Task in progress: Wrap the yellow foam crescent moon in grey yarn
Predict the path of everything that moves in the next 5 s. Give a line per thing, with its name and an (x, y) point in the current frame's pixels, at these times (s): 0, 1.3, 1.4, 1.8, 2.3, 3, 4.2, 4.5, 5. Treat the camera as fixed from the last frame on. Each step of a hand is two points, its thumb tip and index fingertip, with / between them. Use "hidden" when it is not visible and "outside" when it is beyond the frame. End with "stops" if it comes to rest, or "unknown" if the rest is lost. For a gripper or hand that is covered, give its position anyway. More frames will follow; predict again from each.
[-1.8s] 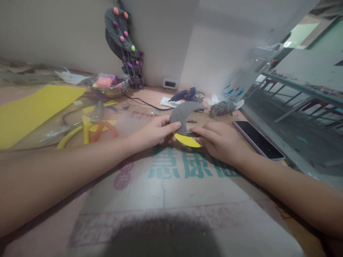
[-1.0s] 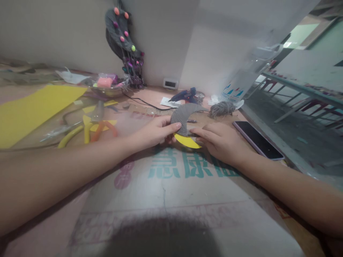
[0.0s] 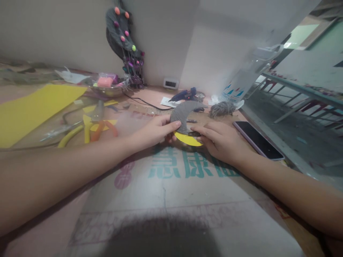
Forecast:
small dark thread snips: (196, 134) (196, 134) (197, 133) (201, 141) (201, 151) (201, 138) (209, 127) (211, 127) (214, 131)
right hand: (200, 135)/(193, 130) (200, 135)/(191, 131) (201, 135)/(193, 129) (199, 142)/(191, 134) (196, 144)/(193, 146) (190, 139)/(188, 142) (199, 127)/(194, 127) (197, 125)/(196, 131) (198, 125)/(200, 136)

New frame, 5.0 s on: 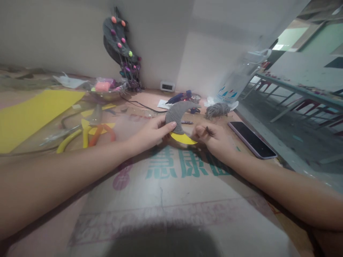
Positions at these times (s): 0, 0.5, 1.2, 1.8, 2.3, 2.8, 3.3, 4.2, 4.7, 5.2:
yellow foam crescent moon wrapped in grey yarn: (174, 119) (181, 126) (177, 121) stops
small dark thread snips: (208, 132) (197, 139) (200, 131) (193, 136) (191, 137) (191, 138) (192, 137) (196, 134) (194, 136) (195, 137)
left hand: (179, 124)/(176, 129) (184, 134)/(183, 136) (183, 129)/(177, 135) stops
right hand: (193, 127)/(196, 137) (182, 140)/(187, 145) (195, 133)/(190, 132) (191, 139)/(187, 133) (190, 137)/(186, 134) (191, 138)/(187, 136) (191, 139)/(187, 136) (192, 138)/(188, 133) (191, 138)/(187, 135) (192, 139)/(187, 136)

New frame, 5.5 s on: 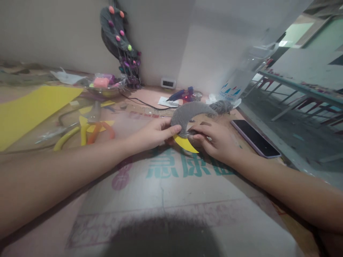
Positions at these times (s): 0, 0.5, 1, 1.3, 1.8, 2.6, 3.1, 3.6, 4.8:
yellow foam crescent moon wrapped in grey yarn: (181, 120) (181, 121) (181, 122) (180, 122) (180, 123) (181, 121) (181, 118) (172, 109) (178, 113)
small dark thread snips: (196, 133) (196, 135) (196, 135) (195, 135) (194, 135) (194, 135) (194, 133) (202, 125) (194, 127)
left hand: (185, 128)/(180, 134) (184, 130)/(180, 136) (184, 130)/(179, 137) (185, 130)/(179, 136) (185, 131)/(180, 137) (185, 129)/(180, 135) (187, 127)/(180, 134) (177, 115)/(174, 124) (183, 123)/(178, 131)
right hand: (194, 136)/(189, 132) (193, 137)/(189, 133) (194, 136)/(190, 132) (193, 137)/(189, 133) (193, 136)/(189, 134) (193, 136)/(188, 133) (195, 134)/(190, 132) (191, 125)/(190, 125) (191, 129)/(186, 124)

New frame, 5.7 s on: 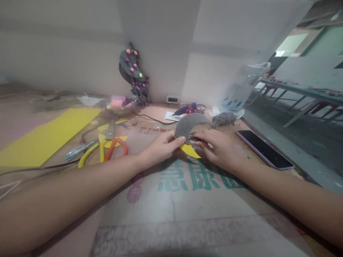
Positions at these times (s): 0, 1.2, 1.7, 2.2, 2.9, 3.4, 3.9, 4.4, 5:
small dark thread snips: (199, 140) (198, 139) (198, 141) (199, 140) (198, 140) (204, 141) (203, 141) (203, 142) (203, 146)
left hand: (189, 139)/(185, 144) (189, 136)/(183, 143) (189, 136)/(183, 145) (190, 137)/(183, 145) (190, 138)/(183, 145) (192, 145)/(187, 150) (190, 144)/(186, 151) (191, 145)/(188, 148) (189, 142)/(186, 148)
right hand: (196, 143)/(191, 138) (197, 143)/(192, 138) (195, 144)/(191, 138) (196, 143)/(192, 138) (196, 143)/(191, 138) (192, 143)/(195, 145) (193, 142)/(199, 150) (192, 143)/(198, 151) (191, 144)/(193, 150)

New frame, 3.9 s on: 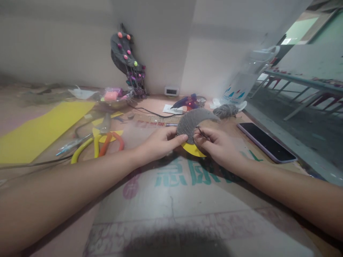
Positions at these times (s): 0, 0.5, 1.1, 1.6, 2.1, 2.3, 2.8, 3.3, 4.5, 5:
yellow foam crescent moon wrapped in grey yarn: (186, 127) (187, 127) (184, 125) (183, 122) (179, 121) (179, 122) (180, 122) (180, 122) stops
left hand: (190, 137)/(185, 145) (190, 139)/(187, 142) (188, 136)/(186, 141) (188, 132)/(184, 138) (188, 132)/(181, 140) (188, 131)/(182, 139) (189, 132)/(181, 139) (189, 133)/(181, 139) (189, 135)/(184, 140) (190, 136)/(185, 140)
right hand: (192, 135)/(198, 144) (191, 136)/(198, 144) (191, 138)/(192, 144) (192, 137)/(192, 141) (197, 133)/(194, 131) (198, 137)/(191, 131) (197, 140)/(192, 135) (196, 140)/(192, 135) stops

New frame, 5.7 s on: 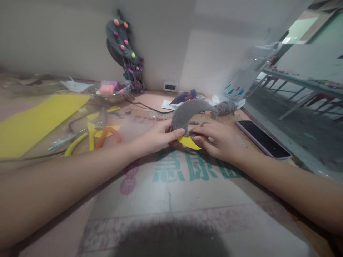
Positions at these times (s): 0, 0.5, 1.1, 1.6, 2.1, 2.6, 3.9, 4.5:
small dark thread snips: (197, 135) (197, 136) (198, 135) (197, 136) (203, 131) (203, 145) (206, 134) (206, 130)
left hand: (191, 131)/(184, 134) (189, 131)/(182, 135) (191, 131)/(182, 135) (190, 132)/(182, 135) (191, 131)/(183, 135) (191, 129)/(184, 127) (188, 134)/(181, 141) (188, 132)/(184, 137)
right hand: (194, 137)/(190, 133) (194, 137)/(190, 135) (195, 137)/(190, 132) (194, 138)/(190, 133) (197, 135)/(192, 130) (195, 141)/(197, 143) (192, 132)/(201, 144) (190, 132)/(197, 141)

